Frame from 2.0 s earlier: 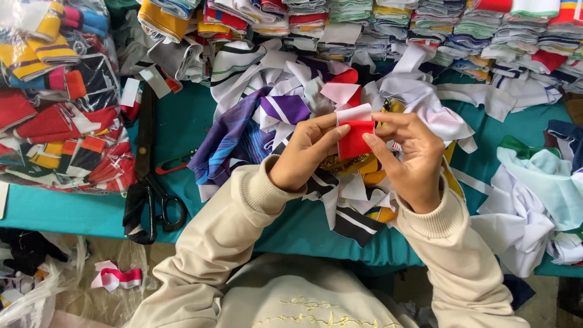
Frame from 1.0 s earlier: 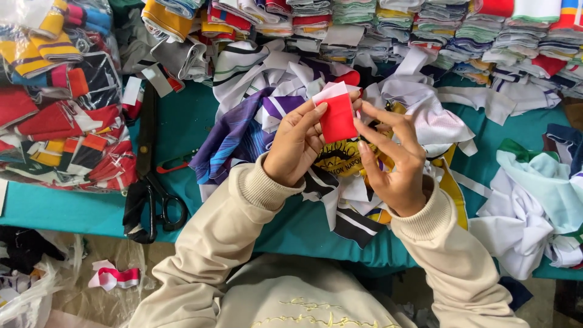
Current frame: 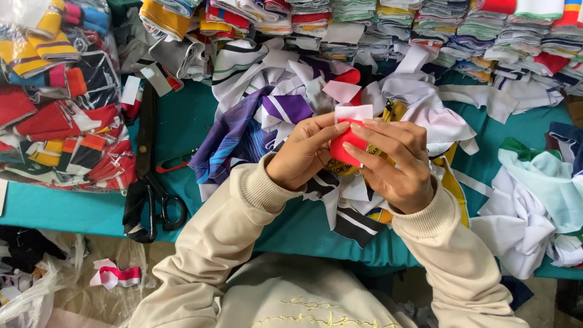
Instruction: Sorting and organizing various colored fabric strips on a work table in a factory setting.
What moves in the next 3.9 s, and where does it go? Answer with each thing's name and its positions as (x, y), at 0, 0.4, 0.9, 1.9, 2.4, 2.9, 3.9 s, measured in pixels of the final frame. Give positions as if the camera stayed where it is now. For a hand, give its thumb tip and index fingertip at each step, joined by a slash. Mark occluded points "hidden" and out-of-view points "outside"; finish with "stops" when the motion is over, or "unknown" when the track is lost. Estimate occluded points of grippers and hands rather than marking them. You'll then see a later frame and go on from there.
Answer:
red and white fabric strip: (351, 137) (351, 137) (360, 133) (348, 128) (350, 140) (363, 132) (352, 128)
left hand: (344, 124)/(360, 109) (339, 113)/(357, 103) (364, 137)/(375, 118) (346, 119)/(355, 102) (345, 120)/(362, 109) (353, 132)/(368, 121) (344, 118)/(356, 107)
right hand: (352, 155)/(346, 150) (358, 162)/(348, 157) (370, 135)/(375, 113) (382, 124)/(374, 121) (361, 168)/(350, 161) (374, 134)/(369, 128) (383, 124)/(382, 116)

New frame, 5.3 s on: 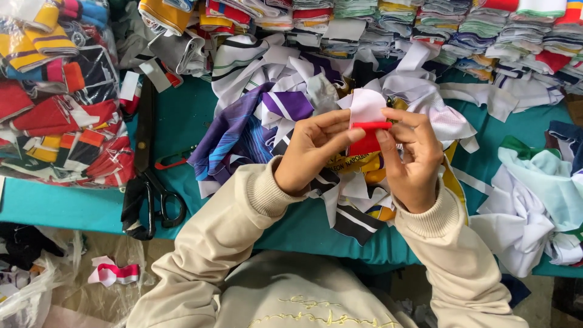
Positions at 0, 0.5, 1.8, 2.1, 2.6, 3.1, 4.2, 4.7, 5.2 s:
red and white fabric strip: (368, 126) (357, 126) (367, 129) (346, 115) (333, 109) (350, 129) (348, 120) (343, 121) (354, 135)
left hand: (350, 127)/(360, 111) (344, 118)/(349, 104) (363, 142)/(373, 114) (342, 110)/(358, 92) (329, 104)/(338, 84) (347, 122)/(361, 105) (341, 108)/(359, 98) (337, 110)/(352, 103) (348, 118)/(368, 108)
right hand: (382, 128)/(384, 111) (386, 126)/(391, 113) (369, 133)/(373, 115) (373, 132)/(388, 98) (338, 148)/(352, 105) (357, 144)/(347, 140) (377, 135)/(389, 100) (364, 132)/(361, 114) (360, 151)/(353, 145)

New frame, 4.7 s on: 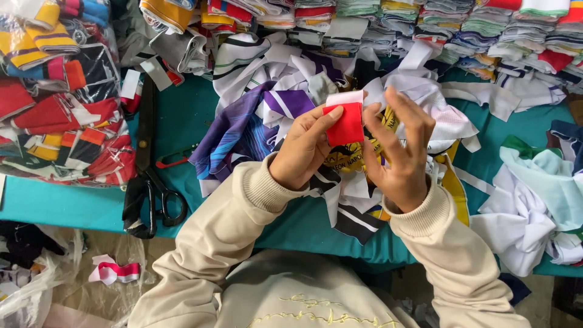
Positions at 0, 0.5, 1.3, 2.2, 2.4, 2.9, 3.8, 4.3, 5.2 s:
red and white fabric strip: (344, 119) (355, 134) (370, 129) (361, 146) (350, 144) (352, 146) (505, 4) hidden hidden
yellow fabric with black print: (348, 155) (348, 155) (348, 155) (348, 155) (348, 155) (348, 155) (348, 155) (348, 155) (368, 136)
left hand: (338, 109)/(354, 102) (350, 117)/(370, 106) (366, 138)/(364, 137) (347, 150)/(342, 148) (345, 151)/(341, 148) (347, 151)/(343, 150) (342, 119)/(351, 106) (342, 119)/(353, 105) (350, 154)/(342, 133)
right hand: (366, 131)/(363, 113) (362, 150)/(354, 144) (387, 133)/(384, 110) (352, 148)/(351, 133) (352, 146)/(348, 136) (358, 147)/(351, 141) (518, 5)/(522, 6) unknown

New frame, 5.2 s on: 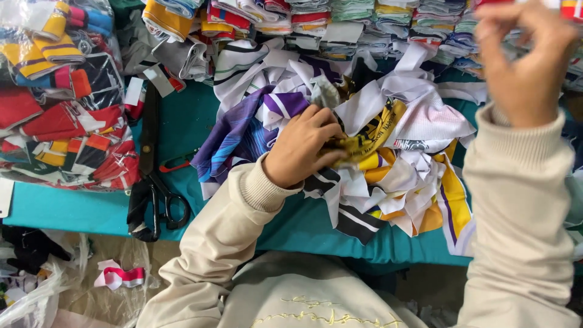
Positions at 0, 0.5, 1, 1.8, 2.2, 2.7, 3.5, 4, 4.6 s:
yellow fabric with black print: (363, 138) (334, 108) (259, 80) (313, 114) stops
yellow and white strip with purple stripe: (375, 162) (375, 162) (365, 149) (349, 129) (280, 97) (261, 52) (273, 102) (268, 113) (268, 113)
white fabric scrap: hidden hidden hidden hidden (373, 146) (387, 141) (390, 158) (334, 125) (306, 117)
golden yellow and cream fabric strip: (380, 176) (380, 176) (380, 176) (380, 176) (380, 176) (380, 176) (380, 176) (380, 176) (355, 181)
left hand: (347, 157)/(339, 137) (296, 90)/(304, 106) (279, 81)/(245, 60) (347, 129)/(349, 128) (256, 89)/(253, 84) (290, 81)/(201, 63) (363, 151)/(362, 141) (305, 100)/(307, 103) (292, 85)/(283, 81)
right hand: (484, 19)/(482, 23) (385, 121)/(384, 118) (375, 156)/(373, 150) (374, 140)/(374, 122) (373, 141)/(374, 141) (408, 132)/(409, 127) (426, 126)/(418, 95) (392, 129)/(401, 93) (352, 187)/(355, 178)

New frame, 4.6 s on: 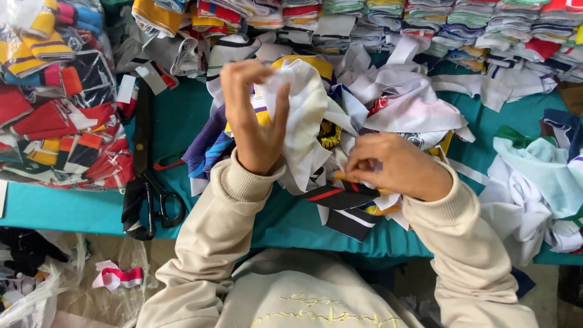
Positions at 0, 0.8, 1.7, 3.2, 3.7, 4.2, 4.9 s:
white fabric scrap: (299, 114) (276, 92) stops
golden yellow and cream fabric strip: (348, 176) (406, 110) (366, 114) (339, 114) (329, 108) (328, 111) (322, 110)
left hand: (284, 82)/(275, 78) (345, 136)/(351, 127) (343, 99)/(328, 96) (341, 129)/(343, 97) (337, 112)/(340, 80) (335, 109)/(351, 88) (340, 114)/(348, 84)
right hand: (347, 184)/(351, 174) (443, 122)/(487, 88) (421, 147)/(405, 126) (357, 124)/(364, 125) (357, 120)/(358, 114) (353, 146)/(346, 144) (342, 132)/(358, 104)

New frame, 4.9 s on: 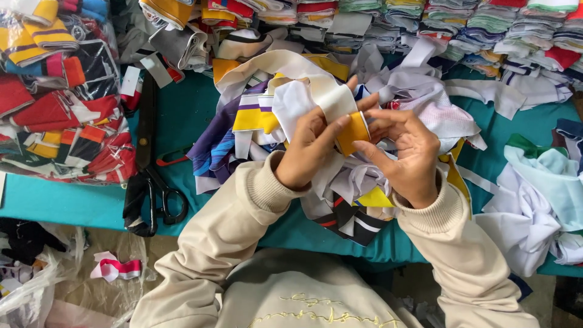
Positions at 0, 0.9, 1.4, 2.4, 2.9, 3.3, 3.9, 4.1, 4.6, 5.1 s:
golden yellow and cream fabric strip: (347, 123) (342, 124) (353, 138) (358, 134) (348, 123) (348, 124) (356, 135) (368, 137) (361, 131) (357, 134)
left hand: (354, 119)/(364, 88) (337, 116)/(347, 92) (348, 114)/(346, 141) (353, 118)/(345, 149) (344, 114)/(346, 126) (339, 112)/(346, 116) (340, 109)/(339, 129) (348, 113)/(352, 127) (358, 130)/(360, 135) (359, 128)/(356, 133)
right hand: (355, 137)/(372, 109) (364, 129)/(359, 131) (365, 156)/(356, 152) (365, 126)/(363, 117) (366, 128)/(377, 119) (376, 126)/(368, 121) (385, 141)/(377, 145) (384, 128)/(377, 128) (374, 121)/(371, 114) (368, 127)/(377, 115)

